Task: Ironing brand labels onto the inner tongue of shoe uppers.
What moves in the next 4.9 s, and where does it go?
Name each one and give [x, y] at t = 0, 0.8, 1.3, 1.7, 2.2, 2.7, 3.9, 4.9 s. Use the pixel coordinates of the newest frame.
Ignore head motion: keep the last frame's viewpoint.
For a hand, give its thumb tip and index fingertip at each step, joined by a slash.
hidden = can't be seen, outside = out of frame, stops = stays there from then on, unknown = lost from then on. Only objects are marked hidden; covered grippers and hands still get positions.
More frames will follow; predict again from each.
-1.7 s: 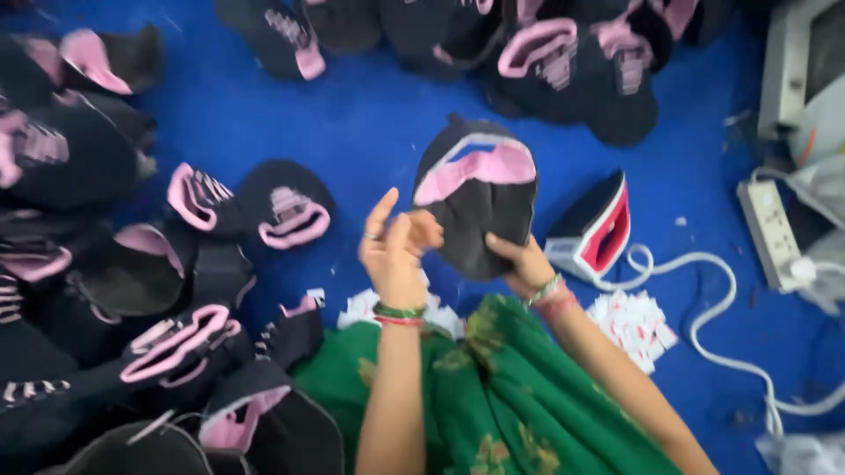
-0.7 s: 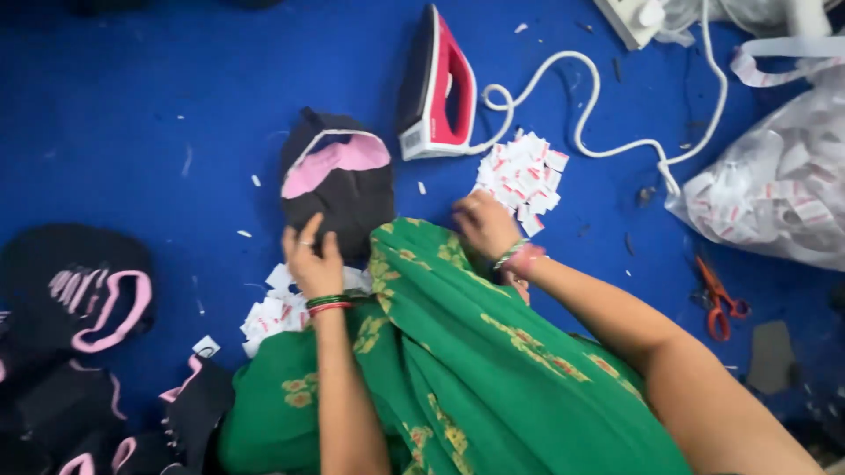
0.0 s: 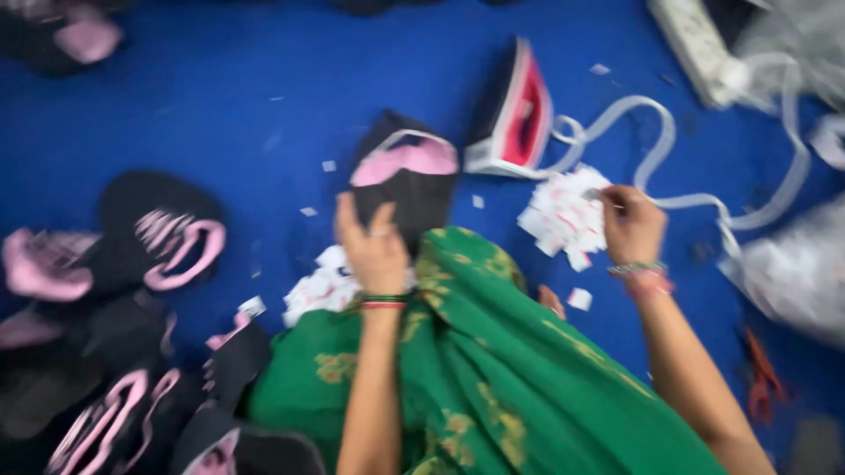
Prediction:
small white brand label: hidden [374, 185] [383, 196] [378, 187] [373, 175] [388, 185] [380, 164] [387, 167]
left hand: [393, 226]/[389, 204] [370, 175]/[375, 171] [380, 182]/[382, 177] [389, 190]/[395, 185] [370, 171]/[373, 166] [385, 177]/[384, 170] [387, 192]/[388, 167] [393, 195]/[387, 168]
right hand: [603, 196]/[604, 192] [415, 209]/[399, 182] [429, 183]/[421, 168] [422, 198]/[420, 179] [429, 209]/[410, 184] [426, 210]/[401, 184] [416, 190]/[393, 160] [534, 143]/[546, 132]

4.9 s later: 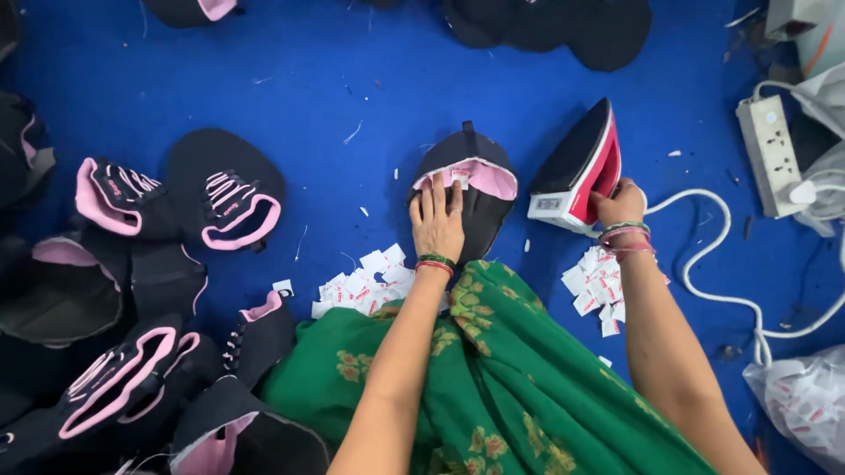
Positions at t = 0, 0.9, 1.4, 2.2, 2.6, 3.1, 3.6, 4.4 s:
red and white electric iron: [578, 172] [520, 199] [512, 215] [526, 229] [494, 198] [519, 199] [511, 197] [520, 186]
black shoe upper with pink lining: [465, 191] [461, 185] [464, 187] [473, 186] [469, 183] [471, 181] [472, 180] [481, 179]
left hand: [452, 208]/[454, 182] [453, 207]/[454, 179] [454, 211]/[458, 186] [452, 219]/[433, 176] [451, 217]/[432, 177] [452, 218]/[433, 178] [451, 215]/[450, 172] [454, 215]/[453, 178]
right hand: [592, 191]/[605, 185] [480, 202]/[496, 170] [492, 206]/[511, 178] [513, 227]/[514, 193] [489, 191]/[495, 161] [505, 204]/[502, 170] [510, 182]/[512, 165] [501, 175]/[503, 159]

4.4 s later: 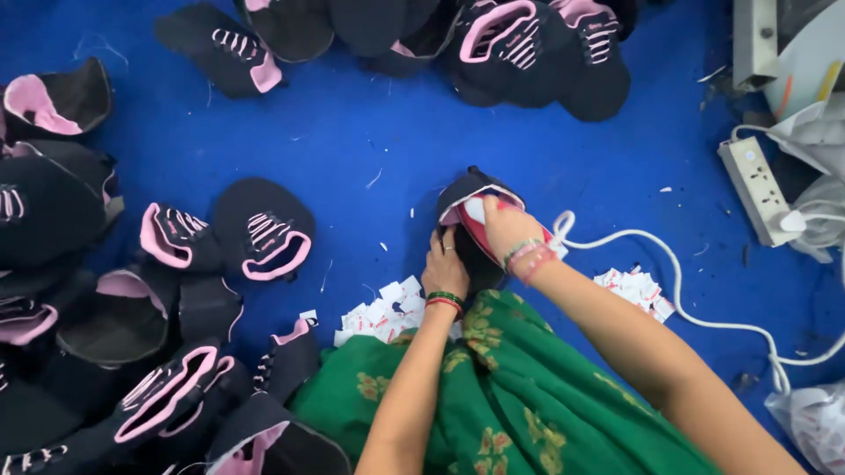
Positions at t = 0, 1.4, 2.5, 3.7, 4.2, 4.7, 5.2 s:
red and white electric iron: [506, 228] [554, 177] stops
black shoe upper with pink lining: [264, 230] [247, 244] [449, 225] [471, 233] [473, 225] [473, 224] [473, 215]
small white brand label: hidden hidden hidden [428, 258] [474, 221] [470, 219] [468, 206]
left hand: [452, 258]/[449, 224] [290, 243]/[262, 212] [374, 270]/[377, 259] [421, 256]/[422, 249] [467, 215]/[470, 213] [463, 225]/[465, 213] [461, 234]/[466, 209]
right hand: [492, 220]/[494, 206] [594, 175]/[609, 177] [500, 268]/[507, 264] [494, 258]/[492, 249] [491, 261]/[481, 230] [489, 252]/[475, 224] [487, 239]/[472, 212]

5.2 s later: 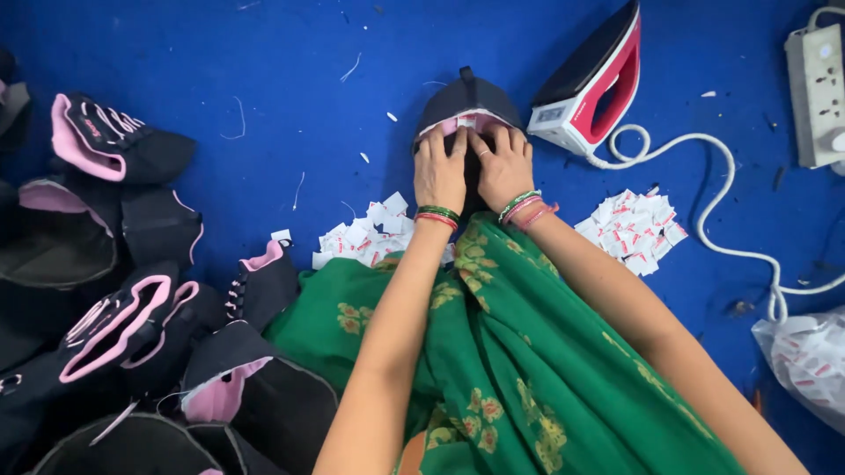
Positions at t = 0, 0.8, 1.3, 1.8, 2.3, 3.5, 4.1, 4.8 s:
red and white electric iron: [590, 87] [594, 86] [568, 190] [524, 163] [517, 170] [526, 155] [534, 191] [518, 167]
left hand: [455, 157]/[463, 128] [457, 162]/[459, 128] [462, 161]/[460, 129] [462, 164]/[462, 130] [464, 182]/[462, 153] [456, 158]/[454, 117] [453, 185]/[455, 153] [464, 171]/[460, 134]
right hand: [485, 166]/[471, 131] [609, 98]/[631, 86] [557, 174]/[567, 134] [488, 160]/[504, 119] [493, 152]/[510, 112] [495, 142]/[511, 112] [506, 173]/[524, 135] [492, 151]/[510, 123]

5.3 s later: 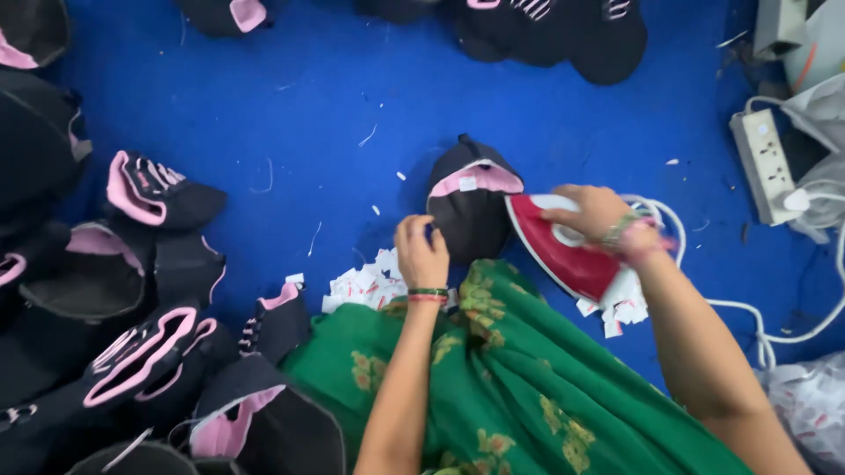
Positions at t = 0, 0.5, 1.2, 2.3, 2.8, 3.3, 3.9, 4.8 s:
red and white electric iron: [568, 241] [582, 185] [598, 155] [597, 170] stops
black shoe upper with pink lining: [189, 268] [189, 268] [231, 223] [472, 193] [481, 205] [490, 199] [497, 201] [485, 209]
right hand: [543, 217]/[551, 197] [609, 159]/[608, 164] [632, 148]/[644, 146] [520, 237]/[524, 235] [668, 265]/[675, 261] [665, 262]/[668, 261] [651, 275]/[654, 272] [533, 245]/[534, 243]

